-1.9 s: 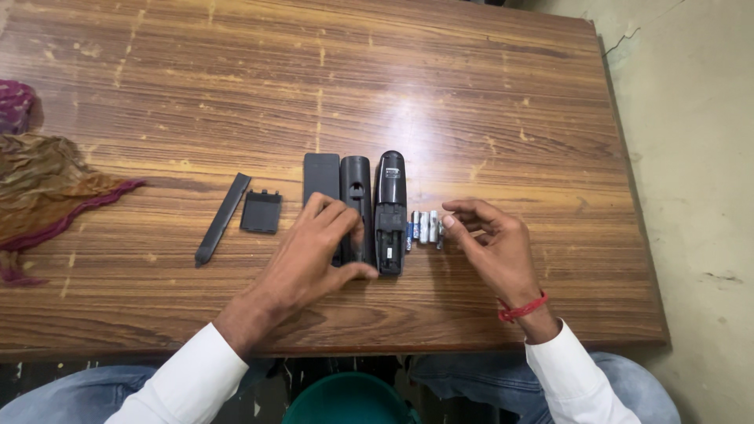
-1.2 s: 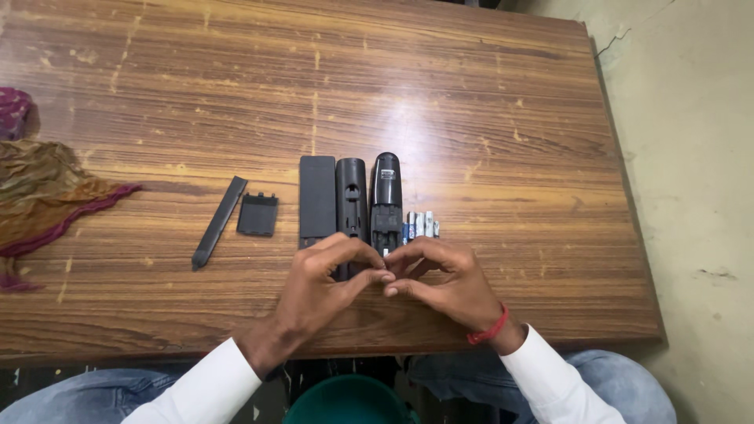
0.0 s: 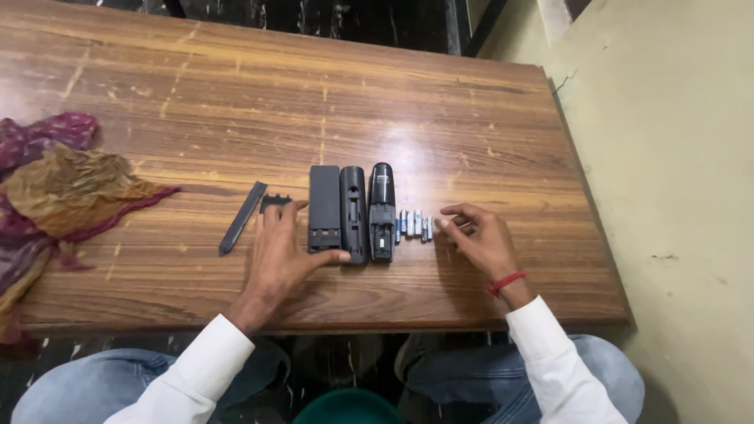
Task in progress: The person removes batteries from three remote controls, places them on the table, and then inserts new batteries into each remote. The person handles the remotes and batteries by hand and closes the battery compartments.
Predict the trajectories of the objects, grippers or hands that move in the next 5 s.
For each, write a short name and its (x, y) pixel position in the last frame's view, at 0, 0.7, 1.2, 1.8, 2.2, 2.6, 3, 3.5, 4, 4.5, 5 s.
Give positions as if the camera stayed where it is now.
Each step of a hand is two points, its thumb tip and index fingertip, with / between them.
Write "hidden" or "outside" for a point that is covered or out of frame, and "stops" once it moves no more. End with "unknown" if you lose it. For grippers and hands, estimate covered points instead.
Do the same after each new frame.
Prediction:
blue battery: (404, 221) (404, 221) (404, 221) (403, 220) (405, 226) (403, 228) (402, 230) (402, 229) (423, 226) (451, 221) (440, 224)
blue battery: (398, 231) (398, 231) (398, 231) (397, 229) (398, 229) (398, 229) (397, 231) (397, 230) (416, 225) (445, 220) (432, 225)
left hand: (348, 263)/(302, 202) (358, 287)/(304, 214) stops
right hand: (442, 222)/(443, 212) (420, 249)/(422, 216) (421, 244)/(423, 212) (394, 253)/(402, 208) (399, 254)/(401, 215) (397, 251)/(401, 219) (396, 253)/(401, 219) (394, 250)/(400, 219) (415, 246)/(420, 215) (443, 238)/(448, 213) (442, 243)/(446, 203)

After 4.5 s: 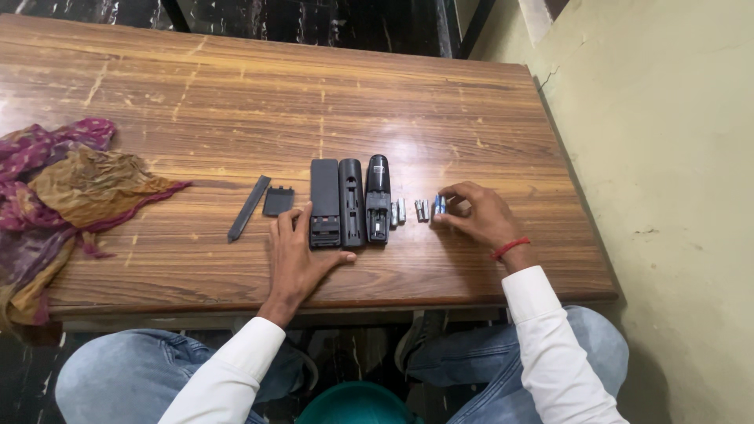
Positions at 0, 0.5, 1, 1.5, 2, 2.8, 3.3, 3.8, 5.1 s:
blue battery: (443, 205) (433, 209) (421, 210) stops
blue battery: (437, 205) (426, 210) (416, 211) (413, 212) (415, 208) stops
right hand: (436, 220)/(440, 198) (436, 226)/(438, 190) (421, 232)/(422, 202) (397, 239)/(401, 195) (397, 235)/(400, 190) (455, 185)/(445, 187) (451, 187)/(442, 189) (449, 186)/(441, 189) (446, 191)/(439, 191)

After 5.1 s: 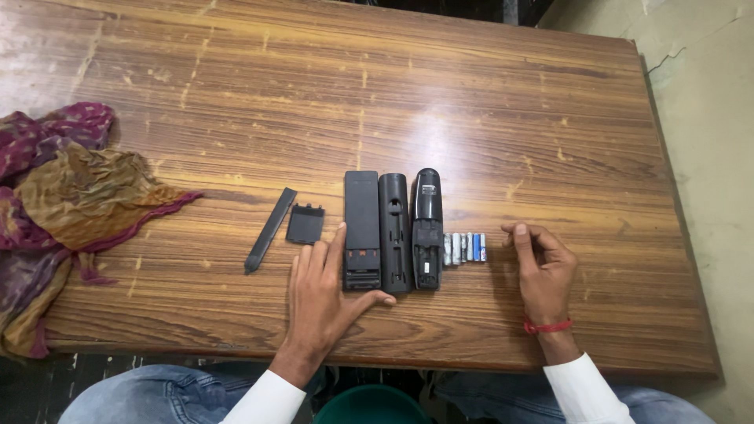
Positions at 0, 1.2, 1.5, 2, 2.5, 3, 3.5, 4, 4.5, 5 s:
blue battery: (483, 247) (483, 247) (483, 247) (483, 247) (476, 245) (421, 299) (418, 289) (419, 285) (419, 300) (421, 292)
left hand: (395, 308)/(339, 226) (390, 308)/(335, 226) (390, 308)/(335, 226) (388, 307)/(335, 226) (390, 315)/(336, 226) (409, 304)/(408, 279) (405, 298)/(406, 279) (405, 298)/(405, 277) (409, 308)/(409, 285) (406, 304)/(407, 285)
right hand: (518, 229)/(507, 225) (517, 226)/(505, 224) (518, 226)/(504, 224) (481, 263)/(480, 222) (475, 264)/(477, 230) (430, 319)/(416, 284) (436, 301)/(434, 283) (434, 299)/(433, 283) (421, 317)/(413, 291) (432, 302)/(432, 287)

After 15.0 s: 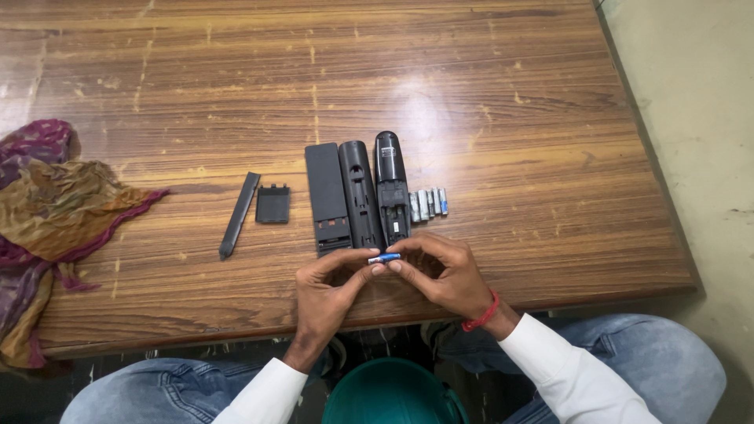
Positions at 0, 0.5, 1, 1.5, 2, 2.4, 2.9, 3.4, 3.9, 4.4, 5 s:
blue battery: (384, 258) (383, 258) (385, 257) (386, 263) (390, 273) (394, 276) (391, 276) stops
left hand: (376, 272)/(373, 255) (377, 271)/(374, 252) (379, 267)/(378, 250) (384, 271)/(383, 256) (389, 280)/(386, 265) (391, 282)/(389, 267) (388, 287)/(387, 271) (386, 282)/(385, 269) stops
right hand: (394, 269)/(392, 254) (393, 269)/(390, 253) (393, 268)/(390, 247) (394, 274)/(392, 260) (398, 282)/(397, 268) (399, 287)/(398, 271) (395, 287)/(396, 271) (394, 282)/(391, 267) stops

